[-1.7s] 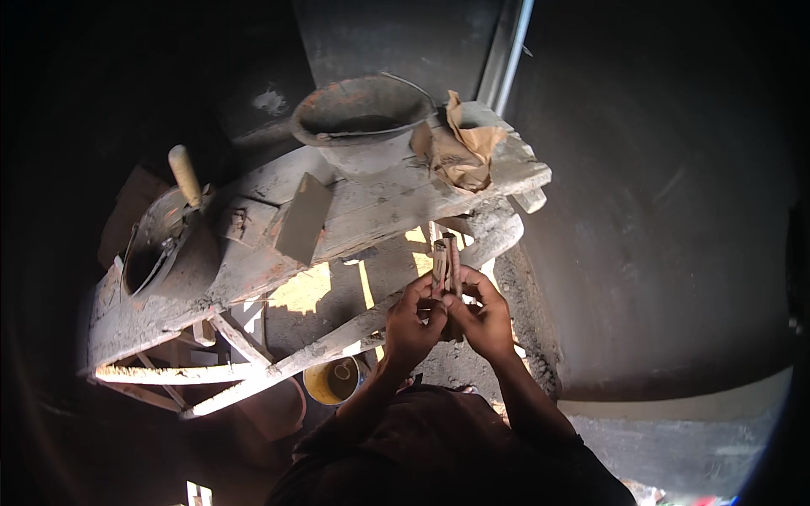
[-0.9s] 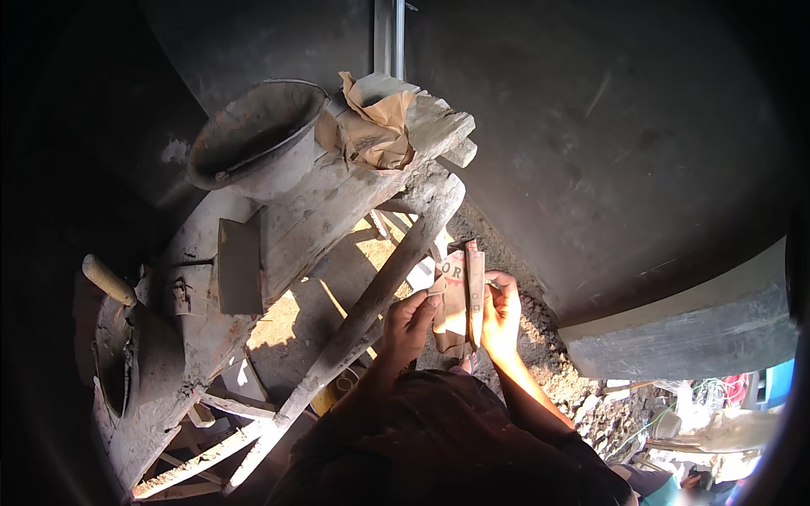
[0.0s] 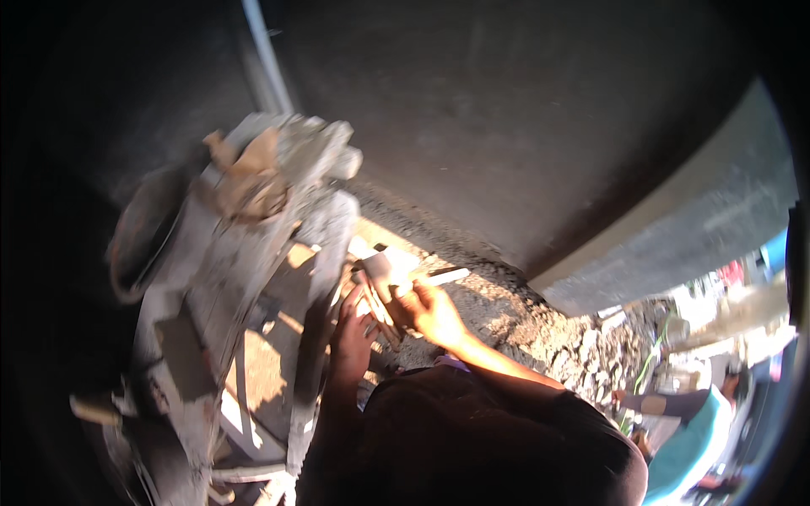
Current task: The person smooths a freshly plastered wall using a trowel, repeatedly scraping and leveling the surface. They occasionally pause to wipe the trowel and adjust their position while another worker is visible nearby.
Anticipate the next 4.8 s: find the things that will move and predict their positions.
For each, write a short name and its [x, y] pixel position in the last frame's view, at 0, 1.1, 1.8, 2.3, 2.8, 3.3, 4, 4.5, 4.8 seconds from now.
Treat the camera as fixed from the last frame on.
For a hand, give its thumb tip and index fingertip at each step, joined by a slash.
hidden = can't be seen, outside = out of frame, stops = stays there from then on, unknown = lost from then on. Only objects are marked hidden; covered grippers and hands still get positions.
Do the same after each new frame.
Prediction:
small folded printed paper pad: [385, 288] [679, 334] hidden hidden hidden hidden hidden hidden hidden
brown cement bag paper sheet: [248, 177] [248, 177] [248, 177] [248, 177] [244, 173] [249, 163] [253, 189] [342, 163] [412, 173]
left hand: [351, 305]/[362, 287] [611, 291]/[609, 283] [514, 234]/[510, 209] outside [293, 314]/[257, 304] [272, 183]/[222, 195] [236, 238]/[231, 222] [280, 227]/[282, 202] [318, 215]/[317, 207]
right hand: [398, 291]/[395, 286] [660, 348]/[674, 350] [583, 290]/[589, 289] [349, 150]/[347, 146] [256, 201]/[242, 189] [265, 190]/[247, 178] [282, 201]/[280, 184] [394, 172]/[390, 178] [484, 194]/[481, 190]

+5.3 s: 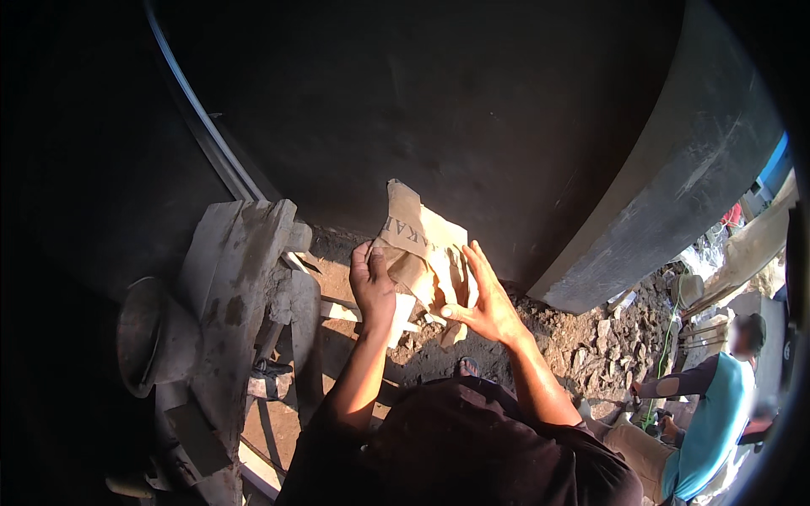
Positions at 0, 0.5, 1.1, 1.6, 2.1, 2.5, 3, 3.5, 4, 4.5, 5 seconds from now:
brown cement bag paper sheet: [423, 253] [459, 272] [455, 264] [516, 299] [530, 289] [518, 273] [544, 283] [548, 287] [533, 290] [531, 284] [531, 274]
left hand: [375, 248]/[379, 240] [449, 299]/[445, 274] [370, 283]/[359, 261] [513, 244]/[499, 191] [548, 238]/[548, 231] [509, 239]/[506, 228] [538, 244]/[536, 239] [539, 250]/[537, 244] [532, 265]/[529, 261] [510, 259]/[516, 258] [495, 282]/[501, 276]
right hand: [441, 304]/[463, 252] [478, 265]/[472, 260] [558, 239]/[554, 238] [570, 295]/[573, 296] [570, 281]/[602, 231] [531, 252]/[543, 229] [560, 258]/[561, 254] [559, 264]/[561, 260] [544, 266]/[542, 267] [527, 245]/[530, 244] [537, 223]/[541, 225]

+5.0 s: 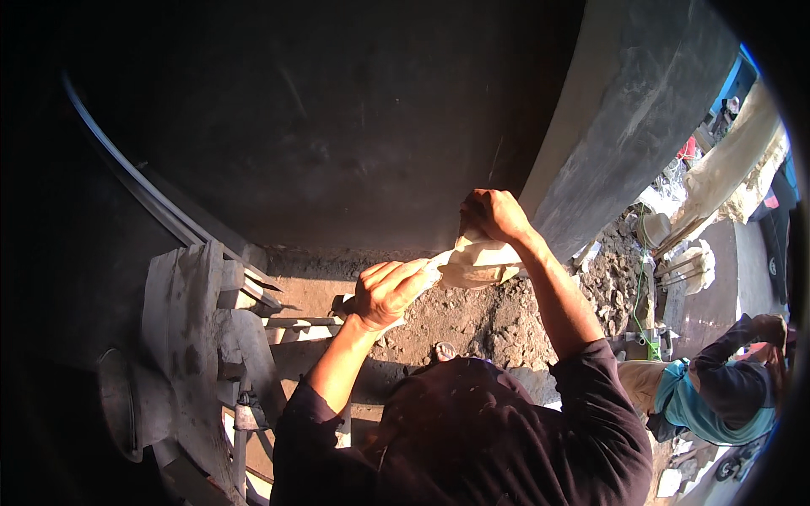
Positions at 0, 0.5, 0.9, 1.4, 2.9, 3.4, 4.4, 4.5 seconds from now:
brown cement bag paper sheet: [462, 263] [395, 260] [327, 266] [149, 256] [175, 326] stops
torn piece of brown cement bag paper: hidden hidden [450, 243] [552, 338] [480, 279] [455, 298] [378, 305] [375, 306]
left hand: [425, 279]/[428, 274] [390, 231]/[389, 229] [278, 198]/[276, 197] [54, 253]/[50, 256] [438, 276]/[440, 280] [409, 288]/[403, 261] [341, 307]/[350, 287] [338, 309]/[345, 288]
right hand: [462, 204]/[468, 205] [442, 252]/[447, 248] [512, 256]/[504, 244] [570, 301]/[570, 300] [583, 218]/[588, 212] [511, 285]/[523, 258] [410, 298]/[426, 278] [405, 299]/[419, 284]

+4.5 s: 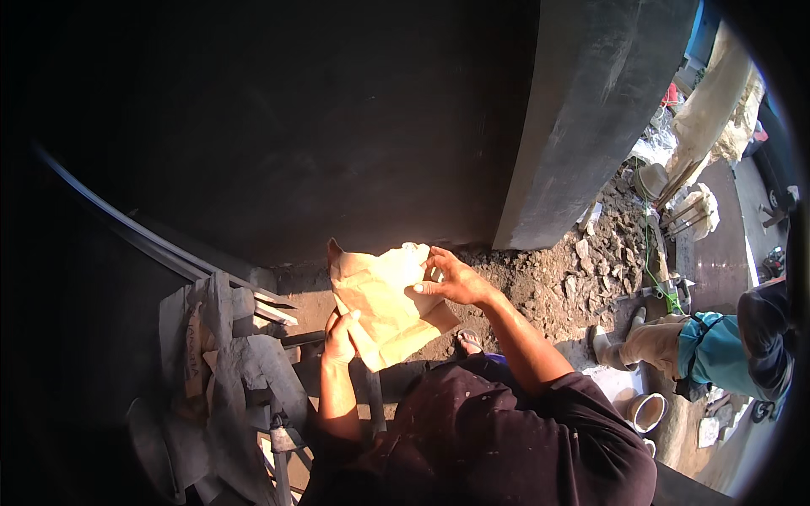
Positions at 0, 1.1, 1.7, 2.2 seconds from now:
torn piece of brown cement bag paper: [390, 301] [384, 266] [384, 280] [402, 313]
left hand: [353, 312]/[357, 289] [350, 297]/[357, 281] [327, 310]/[331, 300] [346, 300]/[350, 292]
right hand: [418, 289]/[429, 272] [460, 258]/[446, 252] [470, 269]/[459, 258] [439, 248]/[413, 254]

